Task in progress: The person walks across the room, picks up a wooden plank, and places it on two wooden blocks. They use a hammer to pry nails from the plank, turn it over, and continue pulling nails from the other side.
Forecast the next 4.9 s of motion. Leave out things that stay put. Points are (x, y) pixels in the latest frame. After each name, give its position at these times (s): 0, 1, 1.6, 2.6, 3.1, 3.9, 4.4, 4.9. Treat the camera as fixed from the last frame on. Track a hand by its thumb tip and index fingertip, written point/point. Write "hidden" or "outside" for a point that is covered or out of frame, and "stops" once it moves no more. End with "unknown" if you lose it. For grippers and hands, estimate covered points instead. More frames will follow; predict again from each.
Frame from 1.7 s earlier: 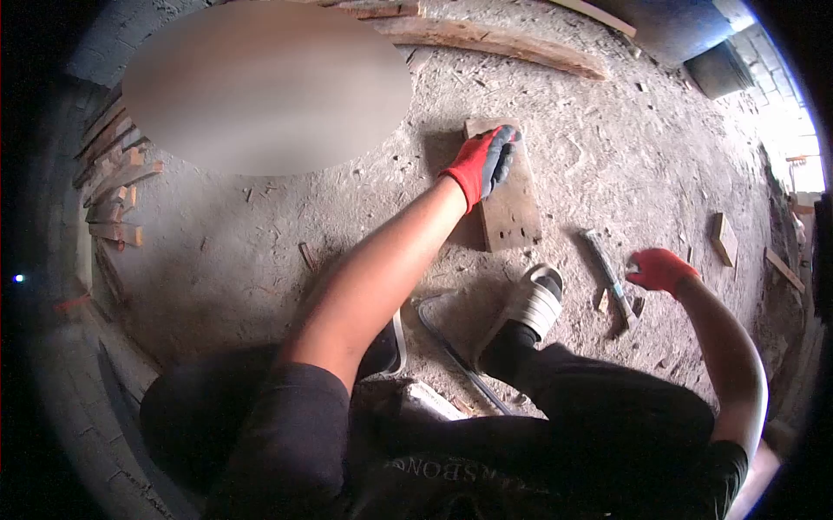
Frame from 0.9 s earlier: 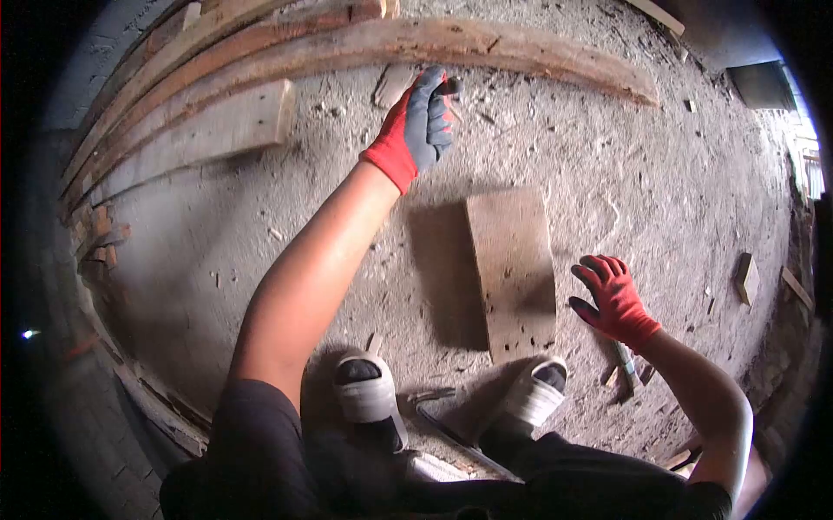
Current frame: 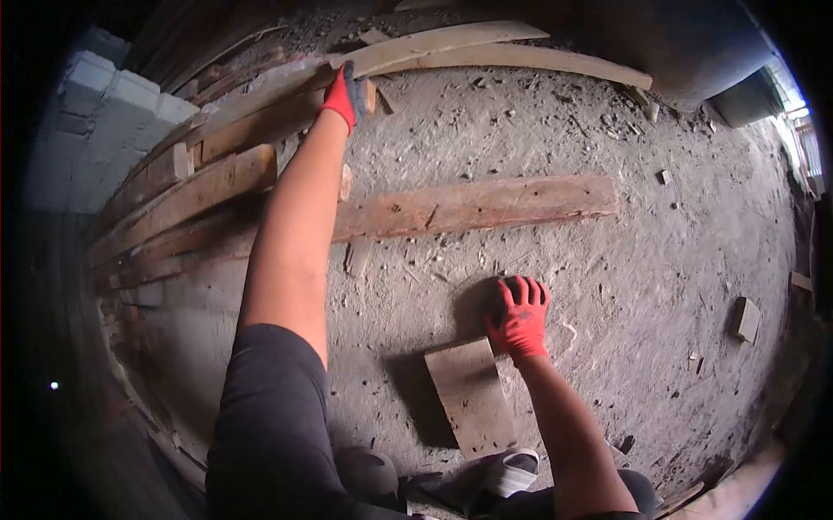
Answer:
left hand: (339, 53)/(360, 66) (471, 399)/(471, 411) unknown

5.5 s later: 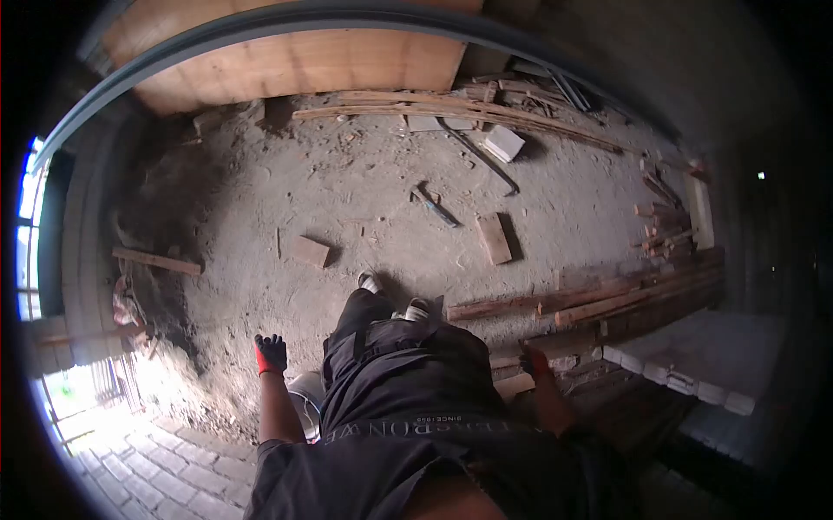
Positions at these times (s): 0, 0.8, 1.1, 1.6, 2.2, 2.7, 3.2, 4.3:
left hand: (254, 331)/(267, 329) (344, 200)/(349, 206) (323, 207)/(324, 218) (410, 235)/(407, 242) (475, 190)/(466, 199) (500, 138)/(494, 147) (501, 180)/(496, 189) (479, 305)/(474, 311)
right hand: (527, 342)/(521, 343) (551, 266)/(547, 270) (536, 215)/(535, 217) (608, 256)/(602, 258) (605, 281)/(599, 284) (646, 229)/(637, 231) (641, 255)/(634, 254) (611, 235)/(610, 241)

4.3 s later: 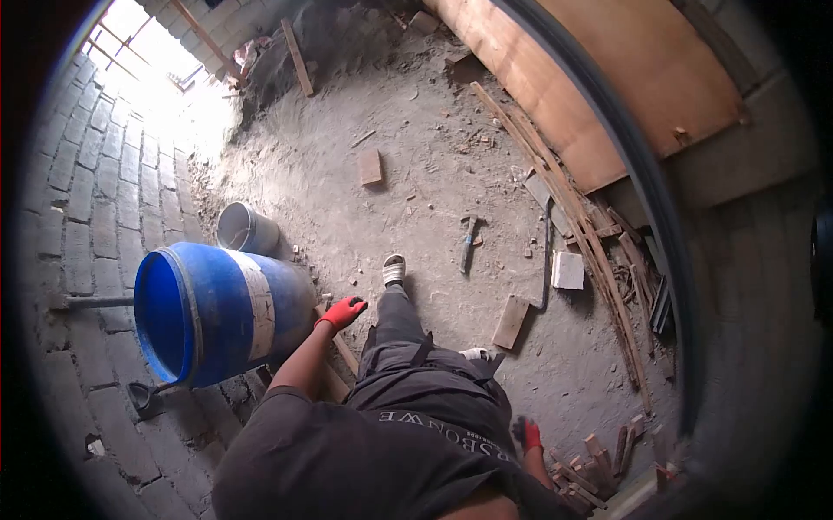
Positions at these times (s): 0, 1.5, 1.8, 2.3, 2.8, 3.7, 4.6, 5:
long narrow wooden plank: (582, 234) (582, 234) (582, 234) (582, 234) (582, 234) (582, 234) (583, 253) (579, 252)
left hand: (365, 304)/(362, 305) (385, 179)/(369, 168) (390, 218)/(384, 217) (394, 233)/(404, 225) (491, 273)/(489, 266) (547, 266)/(537, 259) (564, 290)/(556, 282) (560, 289)/(554, 279)
right hand: (522, 413)/(517, 415) (415, 267)/(421, 258) (404, 258)/(413, 252) (412, 195)/(421, 197) (555, 346)/(552, 342) (615, 387)/(609, 386) (590, 256)/(597, 252) (588, 260)/(594, 252)

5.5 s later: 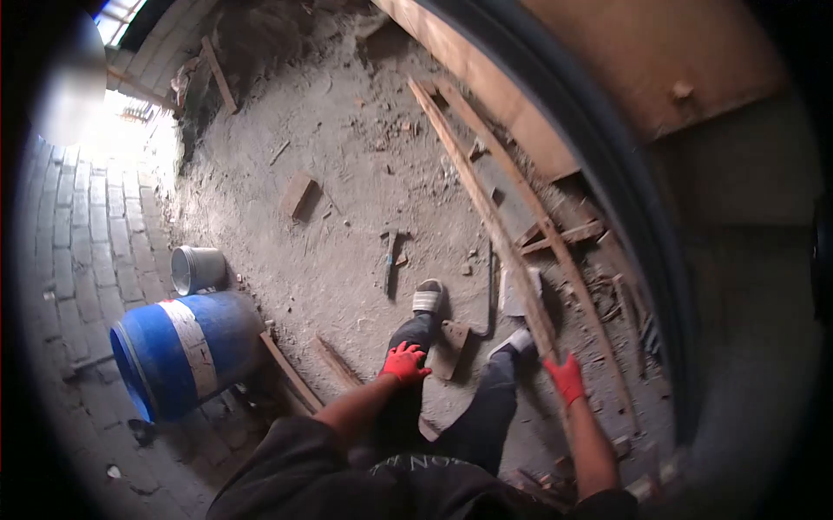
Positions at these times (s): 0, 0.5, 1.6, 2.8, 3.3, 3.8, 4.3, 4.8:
long narrow wooden plank: (518, 266) (479, 400) (400, 363) (441, 302) stops
left hand: (429, 369)/(422, 352) (293, 412)/(292, 409) (261, 458)/(262, 456) (292, 475)/(292, 466) (298, 476)/(289, 462) (254, 416)/(252, 405) (225, 408)/(224, 406) (312, 341)/(312, 331)
right hand: (543, 359)/(565, 346) (499, 507)/(522, 494) (423, 414)/(437, 402) (460, 478)/(469, 474) (402, 494)/(418, 491) (343, 475)/(355, 481) (282, 466)/(294, 472) (332, 360)/(342, 358)

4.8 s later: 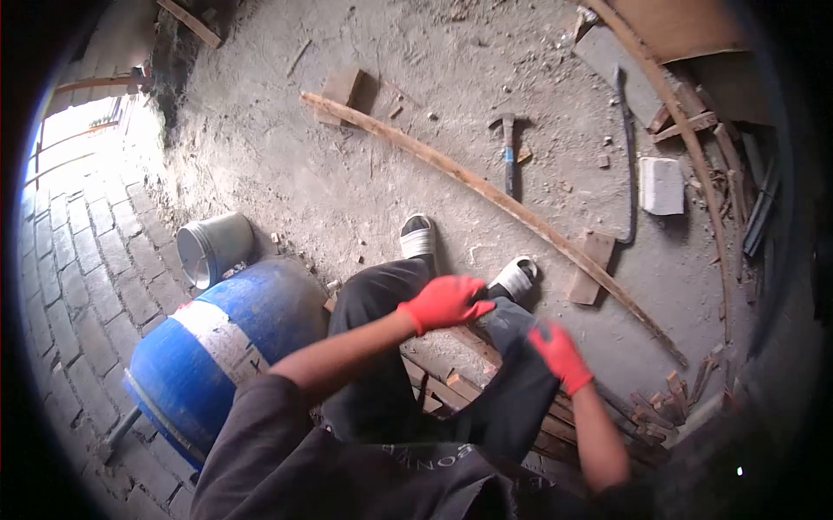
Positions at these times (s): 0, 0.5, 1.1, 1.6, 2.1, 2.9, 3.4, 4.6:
claw hammer with blue and black handle: (509, 155) (509, 155) (516, 155) (537, 139) (548, 141) (580, 227) (573, 242) (544, 187)
long narrow wooden plank: (521, 212) (521, 212) (521, 212) (521, 212) (521, 212) (521, 212) (521, 212) (471, 174)
left hand: (484, 307)/(475, 288) (479, 264)/(481, 244) (485, 255)/(488, 237) (492, 246)/(497, 227) (493, 246)/(499, 228) (492, 266)/(498, 249) (483, 273)/(489, 256) (434, 134)/(433, 127)
right hand: (529, 330)/(536, 320) (514, 176)/(503, 166) (527, 180)/(513, 171) (537, 155)/(533, 137) (549, 146)/(547, 138) (576, 233)/(578, 226) (569, 238)/(566, 236) (527, 191)/(532, 182)

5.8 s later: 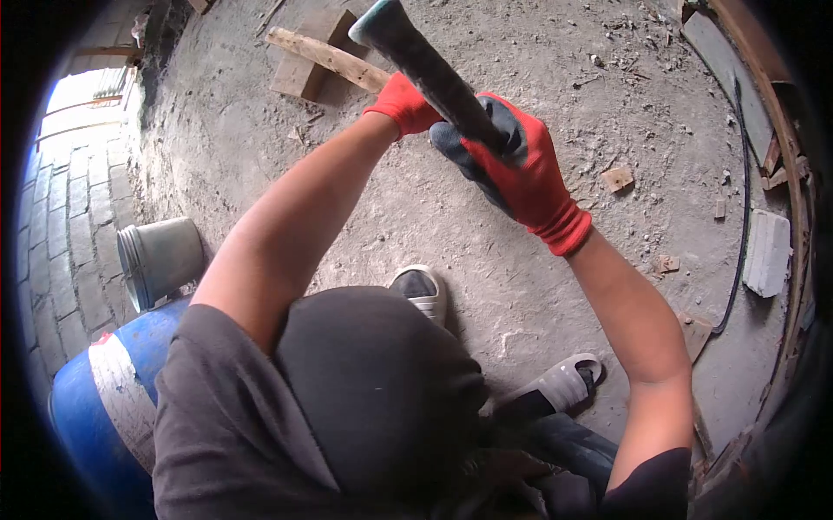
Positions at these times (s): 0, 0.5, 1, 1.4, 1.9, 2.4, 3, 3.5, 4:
claw hammer with blue and black handle: (462, 110) (454, 116) (519, 209) (741, 280) (631, 151) (331, 51) (716, 263) (719, 258) (489, 118)
long narrow wooden plank: (456, 134) (529, 164) (586, 249) (586, 248) (558, 215) (280, 34) (572, 210) (647, 292) (647, 292)
left hand: (457, 105)/(446, 97) (457, 97)/(441, 95) (457, 91)/(448, 83) (458, 92)/(446, 95) (463, 95)/(440, 97) (456, 90)/(439, 93) (461, 95)/(444, 96) (549, 133)/(543, 134) (425, 82)/(424, 90)
right hand: (445, 135)/(456, 108) (417, 140)/(445, 126) (336, 229)/(387, 176) (749, 256)/(750, 242) (575, 105)/(569, 75) (308, 73)/(333, 68) (711, 269)/(702, 238) unknown

